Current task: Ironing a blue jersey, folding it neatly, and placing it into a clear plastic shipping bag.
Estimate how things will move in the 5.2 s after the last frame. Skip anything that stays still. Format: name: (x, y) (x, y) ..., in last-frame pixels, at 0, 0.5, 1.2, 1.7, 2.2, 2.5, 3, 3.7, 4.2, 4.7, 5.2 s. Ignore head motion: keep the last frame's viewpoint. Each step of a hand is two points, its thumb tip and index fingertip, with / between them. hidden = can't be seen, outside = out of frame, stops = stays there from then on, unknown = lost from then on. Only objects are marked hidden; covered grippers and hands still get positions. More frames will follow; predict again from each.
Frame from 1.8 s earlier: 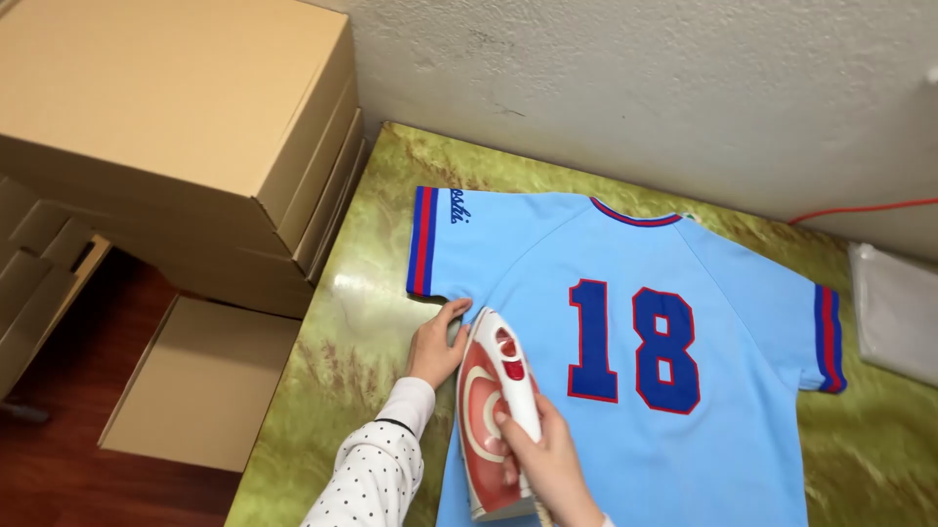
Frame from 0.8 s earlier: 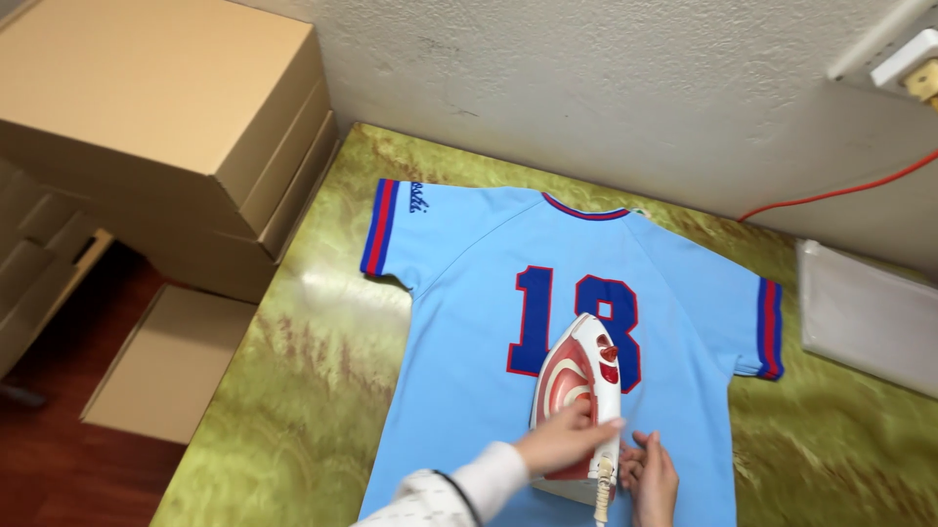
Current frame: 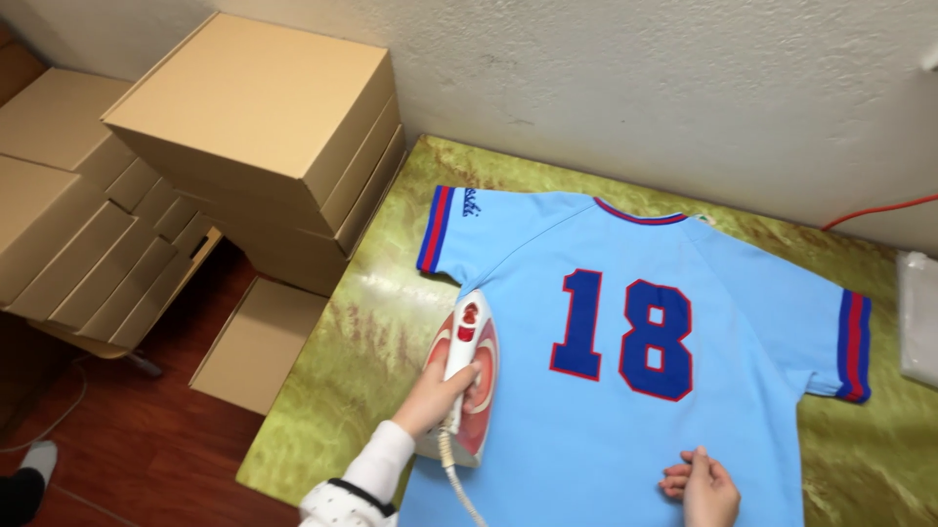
red and white steam iron: (460, 381) (440, 376) (509, 518) outside outside outside outside (635, 423) (788, 473) (800, 479) (677, 437)
left hand: (480, 365)/(473, 357) (367, 413)/(387, 414) (421, 483)/(433, 444) (461, 489)/(464, 458) outside outside/(442, 500) outside/(428, 521) (486, 398)/(480, 365) (480, 398)/(477, 362) (838, 504)/(809, 487) (720, 476)/(694, 443)
right hand: (701, 448)/(680, 457) (454, 349)/(447, 345) outside outside outside outside outside (641, 412)/(640, 413) (807, 464)/(803, 476) outside/(870, 517) outside

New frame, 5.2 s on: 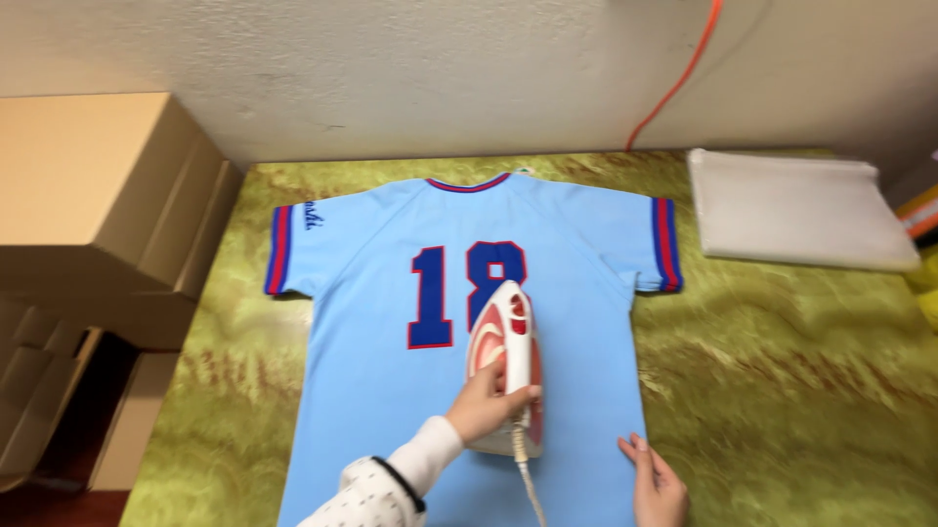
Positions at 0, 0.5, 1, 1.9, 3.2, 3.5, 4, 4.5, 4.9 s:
red and white steam iron: (506, 369) (453, 375) (450, 470) outside outside outside (837, 436) (837, 469) (855, 466)
left hand: (538, 389)/(528, 369) (397, 405)/(409, 393) (352, 498)/(344, 460) (472, 516)/(478, 494) outside outside (591, 448)/(579, 407) (430, 448)/(427, 427) (310, 469)/(296, 450)
right hand: (643, 441)/(629, 438) (506, 401)/(510, 380) (415, 492)/(449, 446) outside outside outside (832, 504)/(843, 466) outside/(829, 519) (690, 506)/(707, 503)

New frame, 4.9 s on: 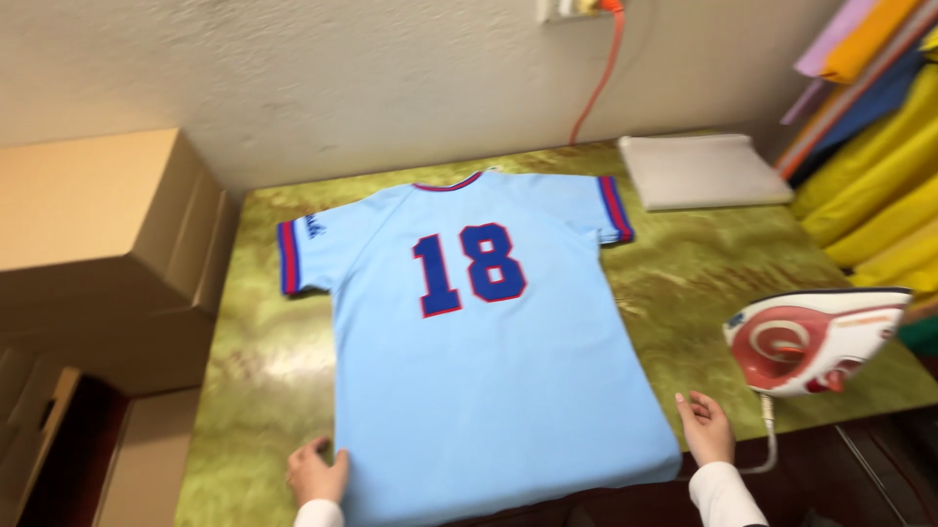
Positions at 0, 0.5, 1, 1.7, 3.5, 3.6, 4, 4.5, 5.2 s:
red and white steam iron: (809, 343) (809, 343) (809, 343) hidden (670, 372) (574, 366) (370, 334) (470, 324) (491, 320)
light blue baseball jersey: (481, 329) (476, 328) (473, 280) stops
left hand: (344, 448)/(325, 437) (328, 406)/(331, 408) (331, 280)/(326, 287) (476, 296)/(466, 266) (329, 372)/(319, 367) (342, 369)/(337, 366) (349, 355)/(353, 360) (346, 360)/(350, 363) (491, 313)/(499, 311)
right hand: (678, 396)/(690, 395) (648, 356)/(651, 352) (602, 241)/(609, 239) (481, 292)/(483, 260) (675, 384)/(667, 363) (566, 363)/(573, 355) (330, 312)/(339, 308) (427, 301)/(438, 299) (517, 286)/(504, 292)

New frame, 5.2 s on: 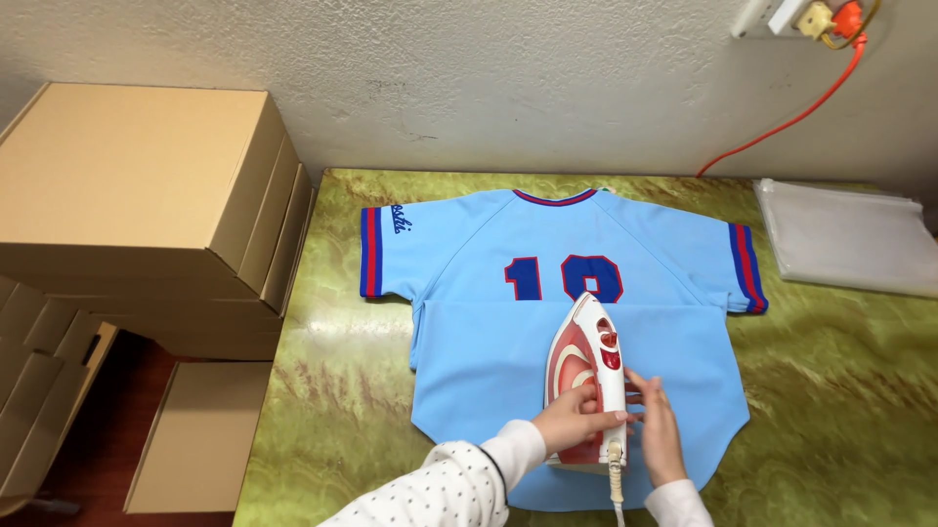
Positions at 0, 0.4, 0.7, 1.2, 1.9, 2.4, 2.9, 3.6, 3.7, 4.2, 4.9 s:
red and white steam iron: (588, 384) (555, 387) (442, 389) (429, 393) (578, 490) (612, 496) (546, 495) (592, 496) (637, 479) (591, 388) (716, 376)
left hand: (623, 412)/(621, 399) (592, 411)/(586, 398) (467, 395)/(470, 389) (388, 401)/(395, 393) (430, 426)/(422, 399) (596, 497)/(594, 480) (566, 524)/(554, 499) outside/(606, 501) outside/(633, 511) (470, 370)/(446, 341) (479, 377)/(461, 345)
right hand: (654, 379)/(623, 369) (640, 391)/(631, 383) (621, 394)/(623, 385) (420, 386)/(428, 381) (573, 500)/(578, 485) (649, 489)/(624, 483) (657, 460)/(649, 434) (591, 502)/(573, 485) (602, 491)/(597, 471) (585, 356)/(582, 363) (722, 349)/(725, 366)

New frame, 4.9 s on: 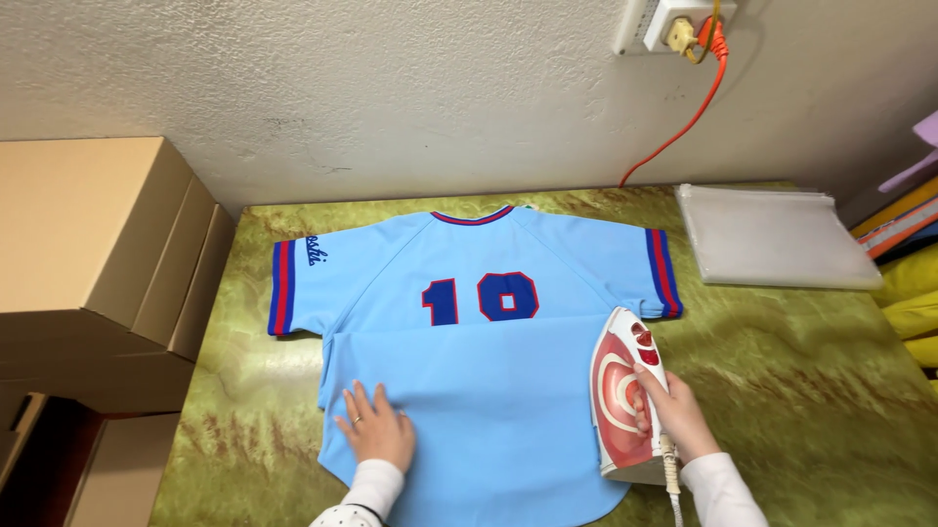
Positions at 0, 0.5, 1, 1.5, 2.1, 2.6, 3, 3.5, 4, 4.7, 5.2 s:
red and white steam iron: (630, 395) (631, 399) (491, 430) (488, 451) (642, 512) (638, 498) (629, 501) (563, 514) outside outside outside
left hand: (408, 413)/(389, 380) (676, 406)/(662, 396) (534, 443)/(523, 429) (437, 483)/(430, 459) (452, 502)/(422, 458) (517, 482)/(503, 447) outside/(691, 525) outside outside outside/(710, 523) (604, 481)/(588, 447)
right hand: (634, 367)/(639, 384) (695, 390)/(664, 383) (627, 411)/(628, 400) (483, 441)/(484, 438) (651, 501)/(647, 509) (657, 473)/(651, 480) (678, 460)/(649, 479) (639, 445)/(631, 428) (618, 468)/(623, 452) outside outside

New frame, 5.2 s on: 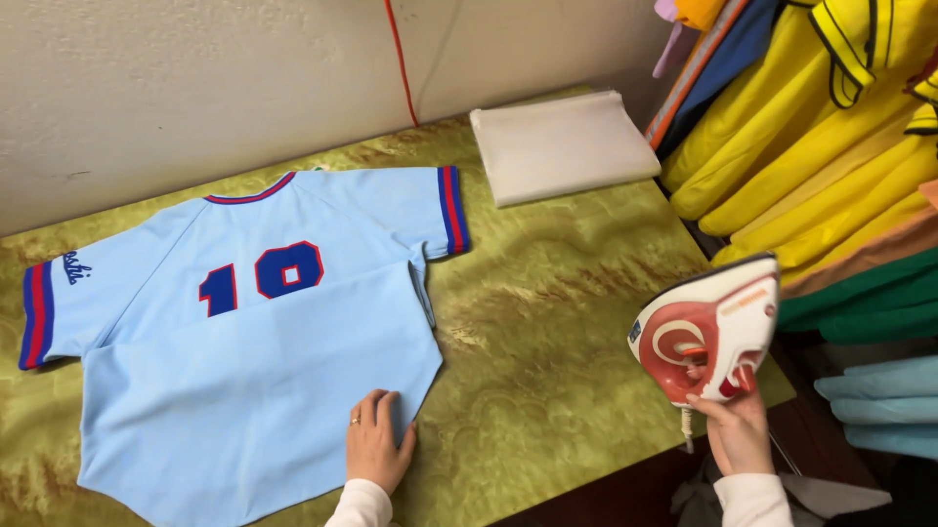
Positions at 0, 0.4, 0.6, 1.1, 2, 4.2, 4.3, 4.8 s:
red and white steam iron: (706, 334) (735, 375) (734, 371) hidden hidden hidden hidden hidden
light blue baseball jersey: (261, 340) (259, 342) (273, 362) (184, 465) outside (294, 302) (294, 291) (318, 289)
left hand: (412, 424)/(393, 396) (369, 443)/(374, 430) (307, 517)/(306, 511) outside outside outside outside (123, 283)/(100, 280)
right hand: (686, 398)/(706, 366) (697, 414)/(725, 398) (705, 416)/(733, 425) (478, 378)/(485, 356) (263, 417)/(230, 420) (468, 98)/(481, 86) (449, 118)/(466, 102) (424, 178)/(452, 176)

